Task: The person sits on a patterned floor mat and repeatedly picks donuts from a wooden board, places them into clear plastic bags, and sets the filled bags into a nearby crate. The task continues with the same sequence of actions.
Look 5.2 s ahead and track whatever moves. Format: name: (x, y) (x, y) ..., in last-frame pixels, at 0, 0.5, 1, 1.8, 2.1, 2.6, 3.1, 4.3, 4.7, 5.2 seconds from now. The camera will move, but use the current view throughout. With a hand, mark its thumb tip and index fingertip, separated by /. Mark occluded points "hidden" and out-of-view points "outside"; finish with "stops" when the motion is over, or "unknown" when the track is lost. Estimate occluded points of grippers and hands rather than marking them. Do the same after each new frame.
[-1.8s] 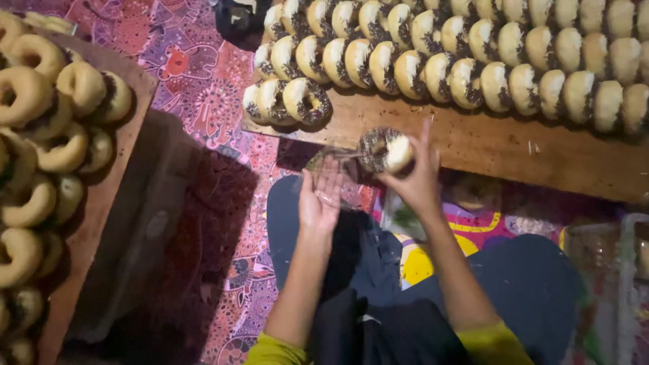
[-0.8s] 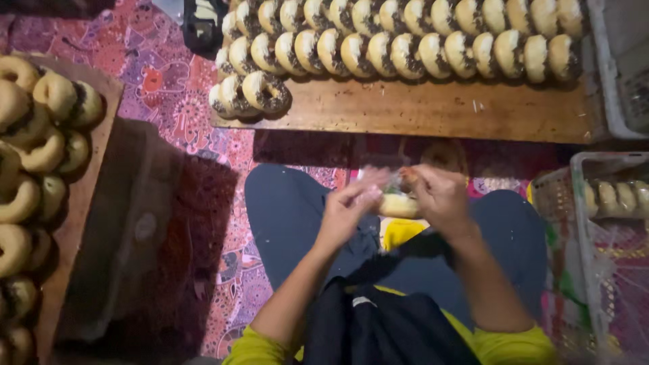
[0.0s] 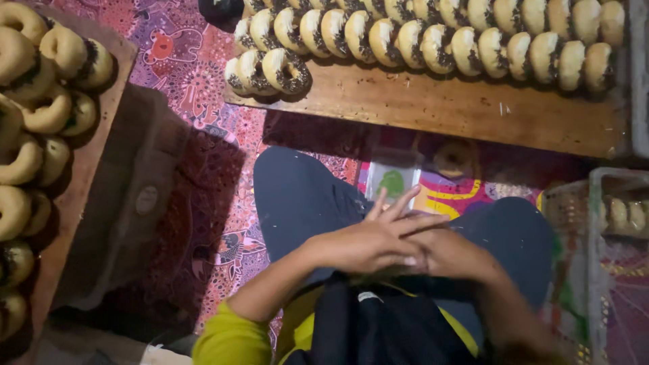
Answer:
chocolate sprinkle donut: (382, 216) (356, 214) (362, 202) (463, 167) stops
chocolate sprinkle donut: (286, 71) (286, 71) (286, 71) (286, 71) (286, 71) (286, 71) (286, 71) (380, 171) (431, 227) (463, 256)
clear plastic bag: (384, 214) (356, 212) (361, 206) hidden hidden hidden hidden hidden hidden hidden
clear plastic bag: hidden hidden hidden (406, 202) (406, 204) (257, 186) (219, 184) (380, 165) (420, 206) (412, 259)
left hand: (405, 261)/(416, 259) (326, 211)/(329, 208) (346, 224)/(344, 214) (389, 202)/(384, 177) (391, 194)/(385, 171) (236, 171)/(249, 160) (197, 184)/(212, 167) (373, 166)/(384, 159) (395, 193)/(406, 186) (395, 238)/(406, 235)
right hand: (407, 265)/(396, 231) (386, 200)/(380, 198) (385, 201)/(387, 188) (390, 170)/(394, 149) (390, 185)/(397, 184) (302, 129)/(317, 97) (349, 119)/(382, 76) (397, 193)/(466, 142) (437, 193)/(439, 185) (464, 228)/(473, 221)

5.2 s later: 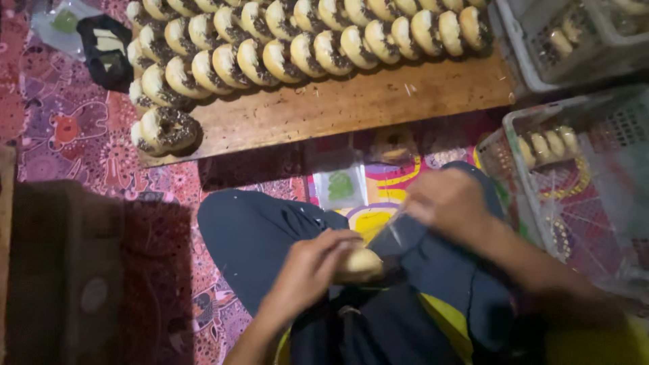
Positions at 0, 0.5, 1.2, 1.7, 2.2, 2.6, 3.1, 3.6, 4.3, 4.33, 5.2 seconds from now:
chocolate sprinkle donut: (392, 144) (392, 144) (392, 144) (387, 149) (476, 224) outside hidden hidden hidden hidden hidden
chocolate sprinkle donut: (357, 265) (353, 261) (277, 215) (378, 147) (436, 246) (637, 234) hidden hidden hidden hidden hidden
chocolate sprinkle donut: (168, 131) (168, 131) (168, 131) (168, 131) (168, 131) (168, 131) (168, 131) (168, 131) (168, 131) (168, 131) (224, 199)
donut in clear bag: hidden hidden hidden hidden (458, 216) outside hidden hidden hidden hidden hidden
clear plastic bag: (365, 260) (354, 258) (279, 212) hidden hidden hidden hidden hidden hidden hidden hidden
clear plastic bag: hidden hidden hidden hidden hidden hidden hidden (378, 210) (379, 211) (380, 209) (241, 271)
left hand: (342, 245)/(353, 238) (316, 218)/(340, 208) (266, 234)/(265, 227) (363, 146)/(363, 148) (437, 255)/(439, 230) (431, 178)/(432, 181) (370, 168)/(364, 159) (362, 220)/(351, 194) (358, 210)/(351, 193) (357, 207)/(346, 190) (226, 277)/(232, 259)
right hand: (409, 208)/(414, 198) (352, 252)/(345, 236) (304, 202)/(305, 200) (398, 144)/(403, 152) (473, 254)/(475, 208) outside (614, 197)/(642, 179) (354, 189)/(352, 175) (352, 202)/(355, 196) (352, 202)/(357, 196) (261, 202)/(257, 142)

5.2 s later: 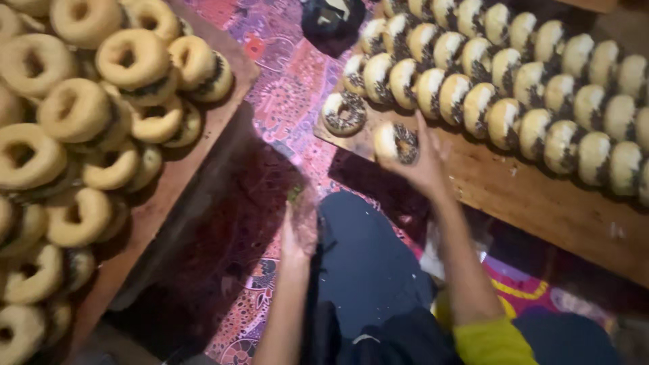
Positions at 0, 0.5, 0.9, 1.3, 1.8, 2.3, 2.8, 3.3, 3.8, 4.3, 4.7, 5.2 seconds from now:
chocolate sprinkle donut: (396, 145) (409, 164) (456, 241) (476, 255) (535, 362) outside (458, 272) (469, 231) (565, 260) stops
clear plastic bag: (302, 208) (331, 186) (433, 220) (478, 262) (515, 341) outside (432, 259) (443, 230) hidden hidden hidden hidden
clear plastic bag: hidden hidden hidden hidden hidden hidden hidden hidden (464, 223) (485, 236) (337, 210) (329, 205)
left hand: (287, 203)/(300, 192) (308, 190)/(323, 183) (407, 214)/(410, 204) (480, 260)/(465, 242) (516, 311)/(529, 310) outside (406, 237)/(411, 237) (427, 247)/(422, 231) (451, 219)/(452, 190) (466, 213)/(432, 180) (322, 192)/(333, 186) (316, 199)/(325, 189)
right hand: (382, 167)/(420, 115) (381, 174)/(458, 156) (445, 275)/(535, 236) (522, 310)/(596, 298) (537, 341)/(543, 327) (513, 349)/(533, 297) (466, 243)/(453, 234) (452, 234)/(454, 217) (466, 200)/(470, 199) (476, 244)/(473, 225) (375, 153)/(426, 106) (470, 182)/(507, 149)

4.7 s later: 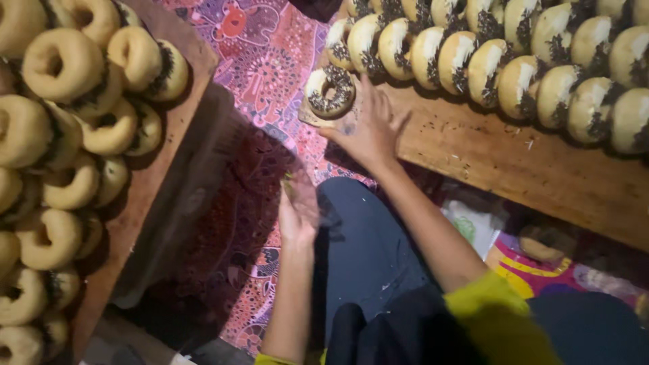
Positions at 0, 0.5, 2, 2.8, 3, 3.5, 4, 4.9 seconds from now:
chocolate sprinkle donut: (330, 92) (330, 92) (474, 263) (494, 313) (445, 274) (387, 224) (593, 203) (593, 203)
clear plastic bag: (301, 198) (297, 192) (473, 259) (476, 300) (430, 263) (377, 215) hidden hidden
left hand: (282, 182)/(293, 174) (282, 188)/(292, 176) (468, 238)/(476, 249) (461, 257)/(486, 242) (402, 226)/(411, 225) (358, 227)/(357, 227) (447, 190)/(444, 175) (457, 202)/(451, 175)
right hand: (321, 134)/(366, 72) (421, 151)/(461, 106) (502, 278)/(508, 264) (476, 269)/(473, 256) (461, 226)/(444, 227) (400, 223)/(400, 224) (549, 205)/(564, 207) (467, 159)/(468, 153)

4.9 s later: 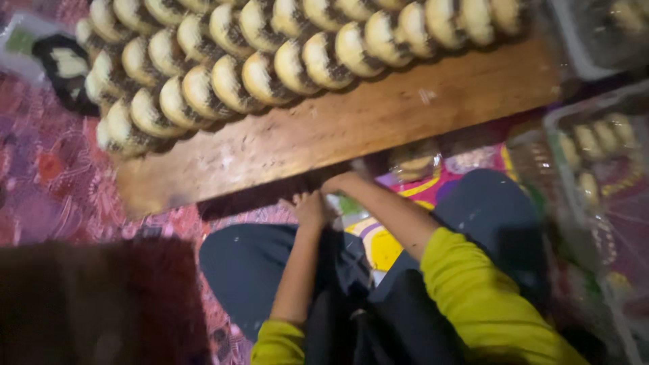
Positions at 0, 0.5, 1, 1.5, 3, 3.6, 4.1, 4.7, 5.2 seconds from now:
chocolate sprinkle donut: (413, 170) (413, 170) (413, 170) (413, 170) (413, 170) (413, 170) (413, 170) (402, 188) (444, 203)
chocolate sprinkle donut: (412, 157) (412, 157) (412, 157) (412, 157) (412, 157) (412, 157) (412, 157) (403, 182) (456, 211)
chocolate sprinkle donut: (509, 14) (509, 14) (472, 51) (477, 113) outside outside (256, 311) (404, 176) (451, 217)
clear plastic bag: (348, 205) (315, 212) (286, 235) (325, 202) (412, 326) (357, 347) (270, 280) hidden hidden
left hand: (337, 216)/(319, 195) (290, 212)/(305, 205) (268, 238)/(284, 226) (308, 200)/(324, 186) (399, 303)/(401, 287) (276, 346)/(322, 320) (255, 311)/(255, 309) (374, 181)/(373, 174) (391, 232)/(390, 212)
right hand: (318, 175)/(318, 166) (363, 247)/(353, 238) (451, 61)/(521, 28) (446, 121)/(530, 112) (420, 309)/(418, 296) outside/(344, 338) (303, 265)/(303, 263) (415, 168)/(422, 164) (426, 230)/(424, 186)

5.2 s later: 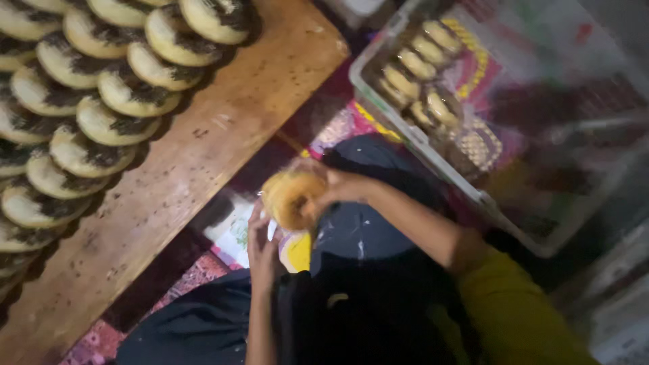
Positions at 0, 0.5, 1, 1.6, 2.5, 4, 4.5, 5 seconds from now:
chocolate sprinkle donut: (288, 191) (543, 144) hidden hidden hidden hidden hidden hidden
chocolate sprinkle donut: (293, 196) (537, 157) hidden hidden hidden hidden hidden hidden
chocolate sprinkle donut: (299, 201) (509, 175) hidden hidden hidden hidden hidden hidden
chocolate sprinkle donut: (215, 14) (215, 14) (215, 14) (215, 14) (209, 6) (256, 325) outside outside
clear plastic bag: hidden hidden hidden (247, 194) (199, 271) (264, 304) (301, 357) outside
left hand: (280, 233)/(271, 216) (331, 259)/(333, 239) (272, 267)/(274, 250) (244, 209)/(217, 200) (172, 271)/(184, 258) (268, 309)/(256, 295) outside/(273, 352) outside
right hand: (313, 211)/(297, 171) (488, 182)/(529, 124) (451, 154)/(451, 120) (210, 185)/(193, 168) (194, 8)/outside (302, 343)/(272, 329) (305, 322)/(295, 311) (374, 269)/(365, 227)

